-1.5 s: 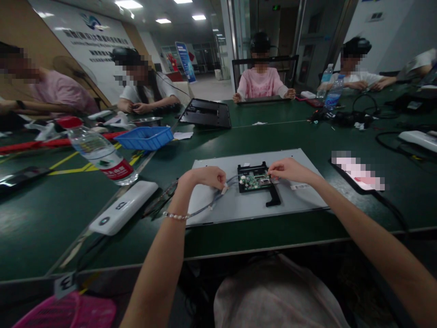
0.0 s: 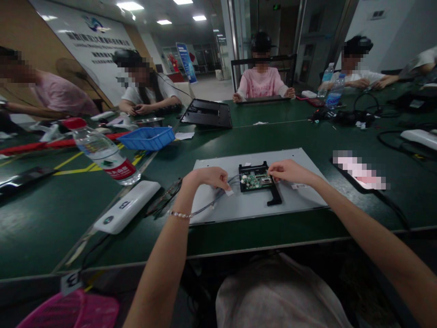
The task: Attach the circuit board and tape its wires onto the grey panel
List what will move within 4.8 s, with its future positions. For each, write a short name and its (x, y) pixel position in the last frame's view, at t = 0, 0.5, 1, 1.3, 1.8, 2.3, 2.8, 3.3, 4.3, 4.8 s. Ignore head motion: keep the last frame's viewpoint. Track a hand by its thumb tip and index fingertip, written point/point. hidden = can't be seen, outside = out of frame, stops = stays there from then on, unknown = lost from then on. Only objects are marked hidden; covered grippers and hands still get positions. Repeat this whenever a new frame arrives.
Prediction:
long white tape strip: (228, 190) (229, 190) (228, 190) (228, 190) (228, 190) (227, 189) (227, 189) (227, 190) (223, 186) (220, 182)
short white tape strip: (276, 179) (275, 180) (275, 180) (276, 180) (276, 179) (275, 179) (275, 180) (275, 180) (275, 176) (277, 170)
left hand: (230, 191)/(222, 187) (228, 194)/(221, 187) (229, 190)/(222, 187) (228, 192)/(222, 187) (227, 194)/(222, 186) (226, 194)/(224, 184) (227, 194)/(224, 183) (226, 196)/(224, 184) (226, 173)/(222, 171) (212, 174)/(218, 175)
right hand: (271, 175)/(269, 177) (271, 175)/(268, 177) (272, 176)/(268, 177) (272, 176)/(268, 177) (272, 176)/(268, 177) (272, 176)/(268, 177) (272, 177)/(268, 177) (272, 176)/(268, 177) (275, 165)/(271, 167) (280, 163)/(276, 165)

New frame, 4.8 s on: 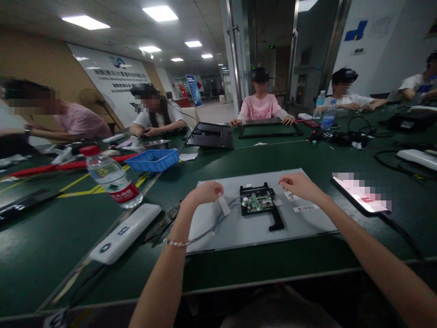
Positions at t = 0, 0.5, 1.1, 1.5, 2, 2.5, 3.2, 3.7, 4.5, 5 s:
long white tape strip: (223, 204) (221, 203) hidden hidden hidden (219, 195) stops
small white tape piece: (249, 185) (249, 185) hidden hidden hidden (258, 179) (258, 181) (258, 181) (260, 179) (267, 177)
left hand: (216, 197)/(222, 197) (228, 186)/(229, 182) (254, 188)/(253, 187) (249, 184)/(251, 188) (257, 174)/(259, 176) (256, 177)/(258, 176) (244, 188)/(244, 181) (246, 190)/(246, 186) (249, 190)/(249, 188) (250, 191)/(249, 186)
right hand: (283, 185)/(279, 186) (278, 203)/(276, 201) (288, 187)/(287, 186) (287, 187)/(286, 189) (287, 186)/(286, 188) (286, 186)/(285, 188) (283, 184)/(281, 185) (281, 184)/(276, 183) (264, 178)/(260, 177) (270, 176)/(268, 176)

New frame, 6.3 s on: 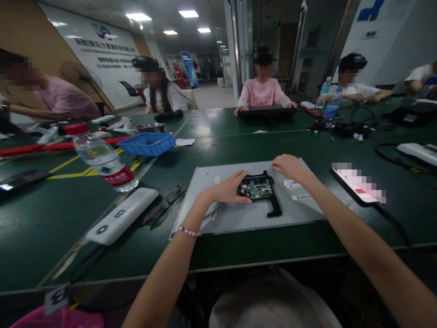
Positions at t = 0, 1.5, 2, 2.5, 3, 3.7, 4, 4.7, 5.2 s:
small white tape piece: (273, 168) hidden hidden hidden hidden (256, 174) stops
short white tape strip: (287, 184) hidden hidden hidden (288, 183) (284, 186) (277, 188) stops
left hand: (250, 204)/(247, 172) (250, 204)/(249, 172) (250, 203)/(250, 171) (250, 203)/(249, 171) (261, 199)/(263, 175) (265, 201)/(274, 189) (265, 201)/(274, 190) stops
right hand: (274, 167)/(274, 168) (261, 175)/(259, 178) unknown

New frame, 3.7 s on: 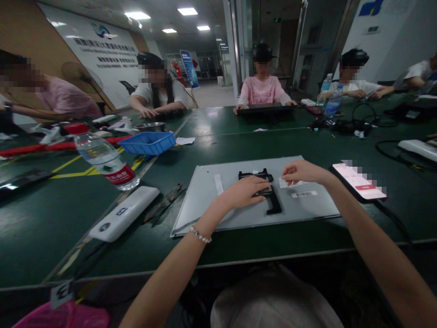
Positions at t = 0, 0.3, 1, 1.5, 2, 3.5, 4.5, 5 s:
long white tape strip: (219, 184) (219, 184) (219, 184) (219, 184) (219, 184) (223, 184) (224, 195) (228, 200)
short white tape strip: (283, 183) (276, 185) (276, 188) stops
left hand: (265, 198)/(273, 187) (265, 198)/(274, 187) (267, 197)/(276, 189) (265, 197)/(275, 190) (266, 198)/(275, 191) (219, 175)/(218, 176) (229, 197)/(229, 191) (227, 193)/(226, 190)
right hand: (283, 180)/(283, 181) (280, 185)/(275, 181) (278, 188)/(278, 187) (279, 188)/(278, 187) (279, 191)/(275, 191) (272, 179)/(270, 182) (239, 223)/(230, 205) (239, 238)/(234, 215)

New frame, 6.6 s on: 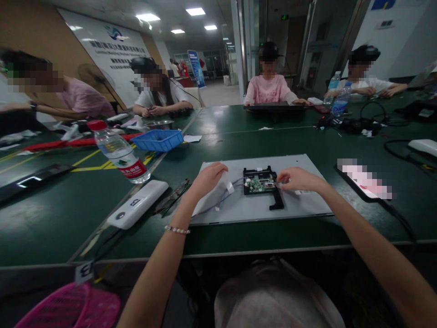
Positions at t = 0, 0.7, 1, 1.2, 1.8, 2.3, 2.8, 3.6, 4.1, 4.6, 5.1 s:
long white tape strip: (228, 183) (222, 184) (222, 187) (222, 187) hidden hidden hidden (220, 179) stops
small white tape piece: (259, 169) (259, 169) (259, 169) (259, 168) (276, 164) (277, 165) hidden hidden (250, 167) hidden hidden
short white tape strip: (279, 185) (288, 177) stops
left hand: (223, 172)/(229, 174) (223, 172)/(227, 169) (228, 177)/(233, 173) (228, 177)/(232, 172) (233, 175)/(234, 164) (258, 180)/(249, 164) (255, 191)/(247, 166) (255, 191)/(250, 169) (255, 191)/(247, 165) (254, 178)/(254, 169) (255, 179)/(255, 170)
right hand: (282, 187)/(278, 185) (289, 170)/(288, 170) (262, 170)/(259, 167) (261, 167)/(259, 169) (280, 167)/(276, 164) (278, 165)/(278, 166) (277, 165)/(277, 166) (252, 171)/(250, 171) (282, 168)/(278, 166) (289, 178)/(282, 174) (290, 178)/(284, 177)

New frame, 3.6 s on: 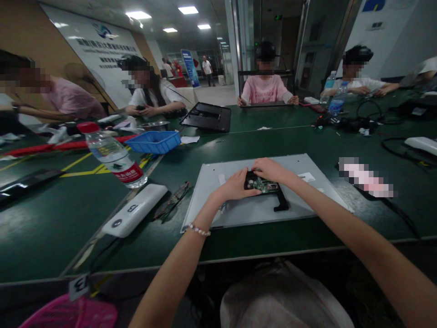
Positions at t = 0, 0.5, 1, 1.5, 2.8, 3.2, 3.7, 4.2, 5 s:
short white tape strip: (291, 178) (291, 178) (291, 177) (290, 177) (284, 178) (281, 182) (282, 182) (283, 183) (285, 181)
left hand: (259, 192)/(253, 170) (260, 193)/(249, 166) (258, 179)/(257, 169) (259, 180)/(258, 170) (258, 179)/(258, 169) (274, 187)/(279, 176) (279, 191)/(284, 186) (281, 195)/(285, 187) (256, 172)/(257, 164)
right hand: (255, 172)/(252, 172) (285, 168)/(281, 166) (292, 178)/(285, 174) (293, 178)/(288, 177) (288, 177)/(287, 179) (285, 181)/(285, 184) (285, 183)/(282, 183) (287, 185)/(282, 185) (286, 175)/(282, 176)

